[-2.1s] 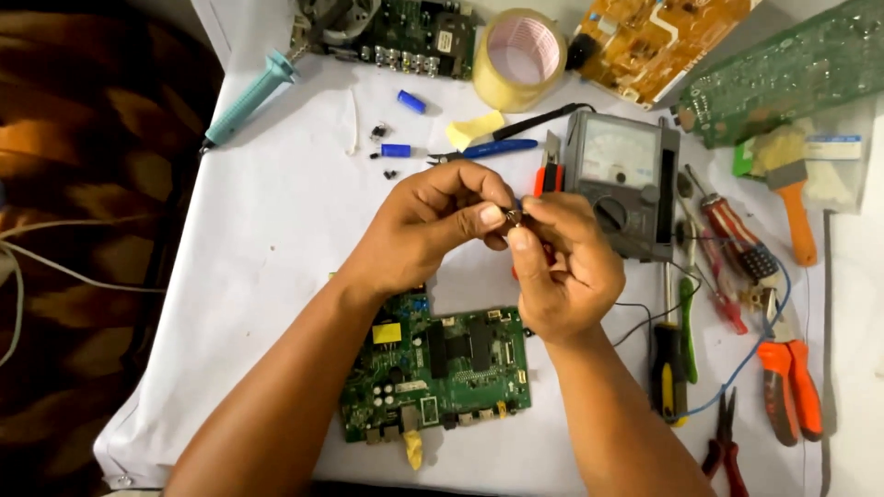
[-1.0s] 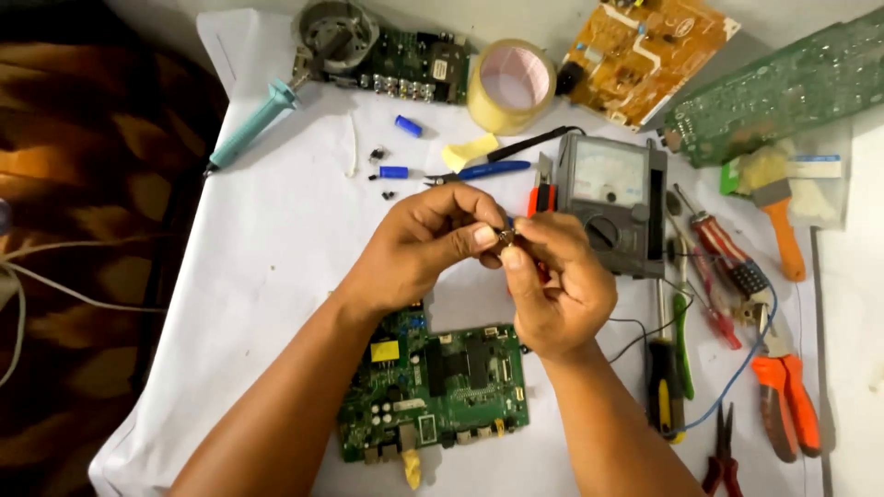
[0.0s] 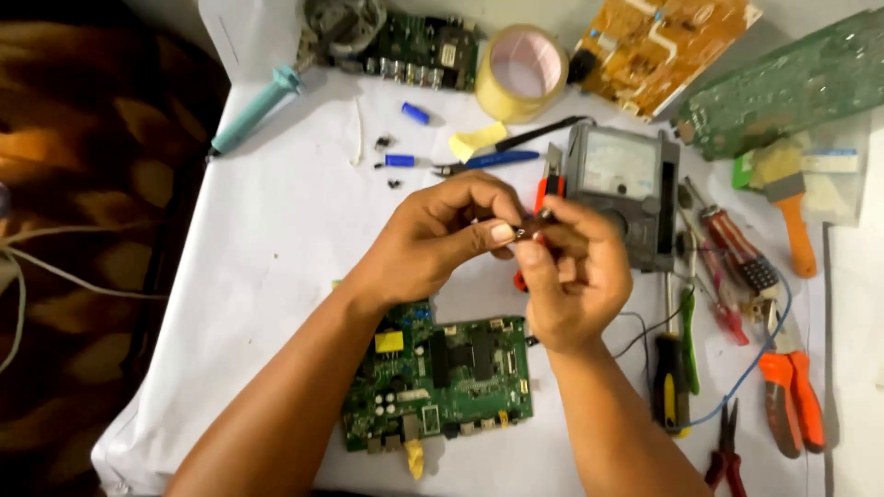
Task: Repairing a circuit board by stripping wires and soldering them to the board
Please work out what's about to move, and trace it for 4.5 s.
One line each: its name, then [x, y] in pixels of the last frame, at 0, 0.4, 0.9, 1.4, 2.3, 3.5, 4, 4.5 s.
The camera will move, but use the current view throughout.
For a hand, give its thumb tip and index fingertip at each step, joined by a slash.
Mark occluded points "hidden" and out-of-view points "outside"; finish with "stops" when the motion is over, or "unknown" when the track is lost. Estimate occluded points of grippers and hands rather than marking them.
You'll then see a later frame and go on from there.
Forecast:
red and black multimeter probes: [543, 228] [549, 224] [554, 232] [553, 236] [553, 240] [574, 217] [571, 225] [553, 236]
tiny black electronic component: [519, 232] [521, 234] [519, 239] [520, 249] [522, 256] [437, 221] [437, 221] hidden
tiny black electronic component: hidden hidden hidden hidden hidden [436, 200] [467, 211] [507, 225]
left hand: [505, 230]/[511, 219] [512, 233]/[521, 220] [508, 239]/[514, 226] [514, 247]/[518, 229] [514, 255]/[520, 236] [401, 185]/[417, 175] [442, 177]/[447, 176] [508, 222]/[505, 219]
right hand: [531, 251]/[553, 214] [533, 241]/[563, 203] [520, 246]/[564, 206] [527, 255]/[564, 210] [529, 263]/[565, 219] [552, 225]/[584, 200] [533, 232]/[574, 196] [507, 229]/[557, 190]

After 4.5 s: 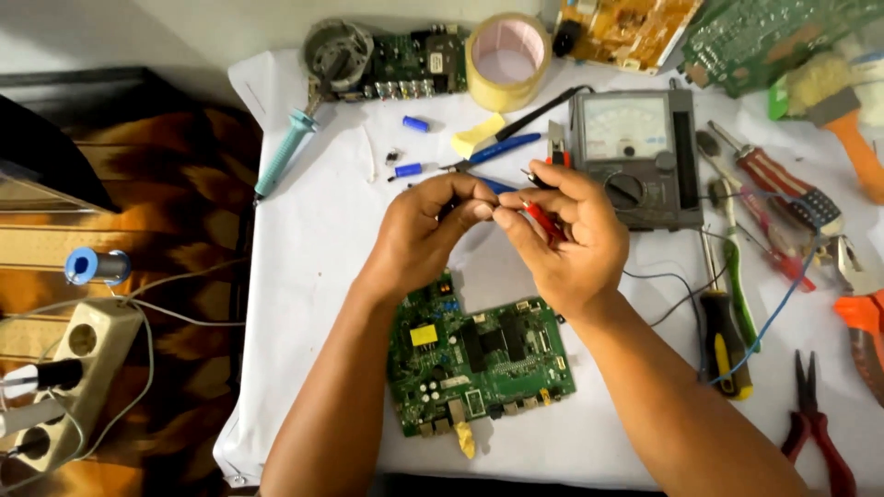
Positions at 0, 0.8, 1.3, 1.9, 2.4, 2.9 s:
left hand: [495, 205]/[493, 203] [511, 212]/[508, 198] [483, 195]/[482, 185] [490, 200]/[491, 190] [491, 200]/[494, 190] [491, 205]/[494, 196]
right hand: [497, 211]/[535, 165] [517, 209]/[540, 163] [517, 215]/[525, 175] [516, 219]/[524, 189] [516, 216]/[522, 195] [513, 215]/[516, 196]

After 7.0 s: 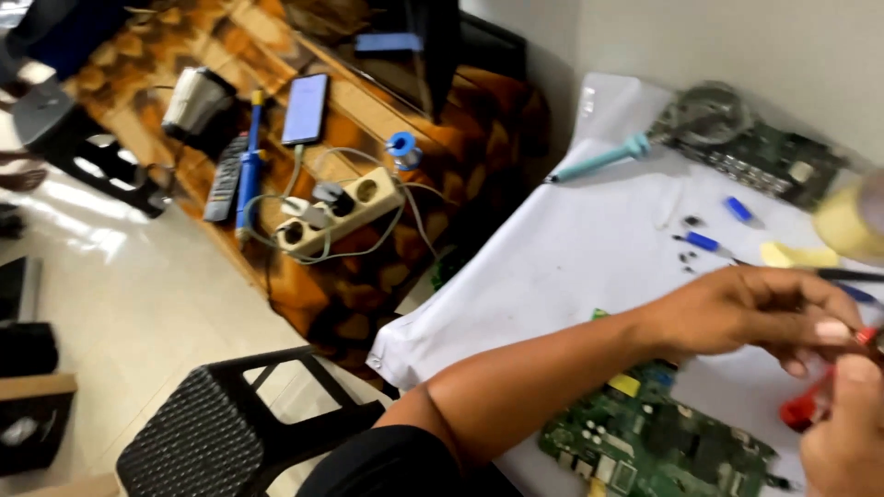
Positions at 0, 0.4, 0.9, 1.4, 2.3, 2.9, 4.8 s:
red and black multimeter probes: [866, 340] [873, 334] [877, 357] [874, 363] [877, 361] [869, 353] hidden
left hand: [828, 333]/[854, 331] [838, 326]/[857, 327] [839, 331]/[852, 324] [840, 330]/[852, 325] [842, 329]/[849, 322] [840, 322]/[848, 312] [747, 309]/[744, 308]
right hand: [826, 359]/[835, 348] [867, 358]/outside [859, 366]/outside [859, 361]/outside [861, 357]/outside [845, 356]/outside unknown

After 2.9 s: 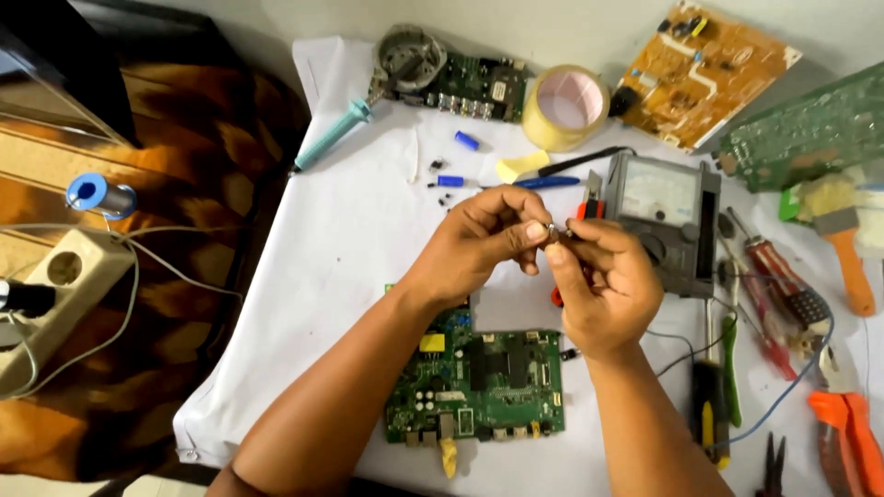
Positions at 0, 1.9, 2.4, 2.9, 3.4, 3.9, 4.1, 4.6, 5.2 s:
red and black multimeter probes: [569, 243] hidden hidden hidden [570, 220] [567, 247] [568, 252] [571, 257] [573, 264]
left hand: [541, 228]/[546, 215] [506, 232]/[502, 232] [510, 243]/[498, 248] [524, 240]/[536, 223] [524, 232]/[538, 225] [534, 234]/[540, 221] [535, 233]/[543, 222] stops

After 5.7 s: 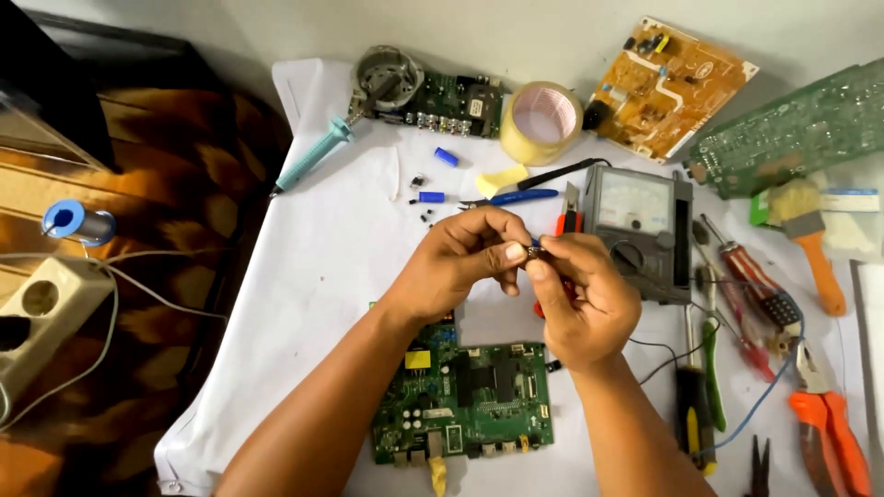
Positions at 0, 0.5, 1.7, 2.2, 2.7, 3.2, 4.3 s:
red and black multimeter probes: [557, 269] [556, 264] [537, 259] [543, 263] [549, 267] [555, 271] [556, 273]
tiny black electronic component: [532, 251] [533, 244] [523, 250] [496, 250] [470, 250] [444, 250] hidden
left hand: [521, 248]/[526, 239] [521, 246]/[526, 237] [512, 252]/[515, 244] [489, 245]/[484, 245] [504, 230]/[508, 229] [386, 163]/[389, 158] [459, 242]/[462, 231]

